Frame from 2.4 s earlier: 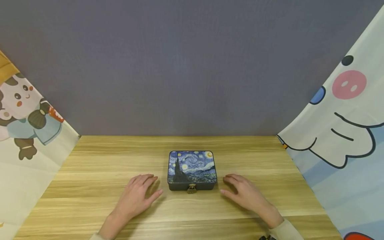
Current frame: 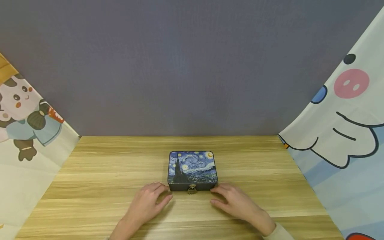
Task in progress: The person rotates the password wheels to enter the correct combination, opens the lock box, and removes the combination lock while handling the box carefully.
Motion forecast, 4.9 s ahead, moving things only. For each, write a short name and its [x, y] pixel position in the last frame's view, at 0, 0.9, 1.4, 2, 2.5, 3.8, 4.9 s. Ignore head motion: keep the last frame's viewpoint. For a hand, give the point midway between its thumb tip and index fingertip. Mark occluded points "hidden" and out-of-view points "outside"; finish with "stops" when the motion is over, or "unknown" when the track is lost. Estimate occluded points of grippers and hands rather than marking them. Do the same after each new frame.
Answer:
left hand: [171, 196] [176, 197] [179, 197] [181, 198] [184, 198] [187, 198] [190, 198]
right hand: [212, 198] [209, 199] [207, 198] [204, 199] [202, 199] [199, 199] [198, 199]

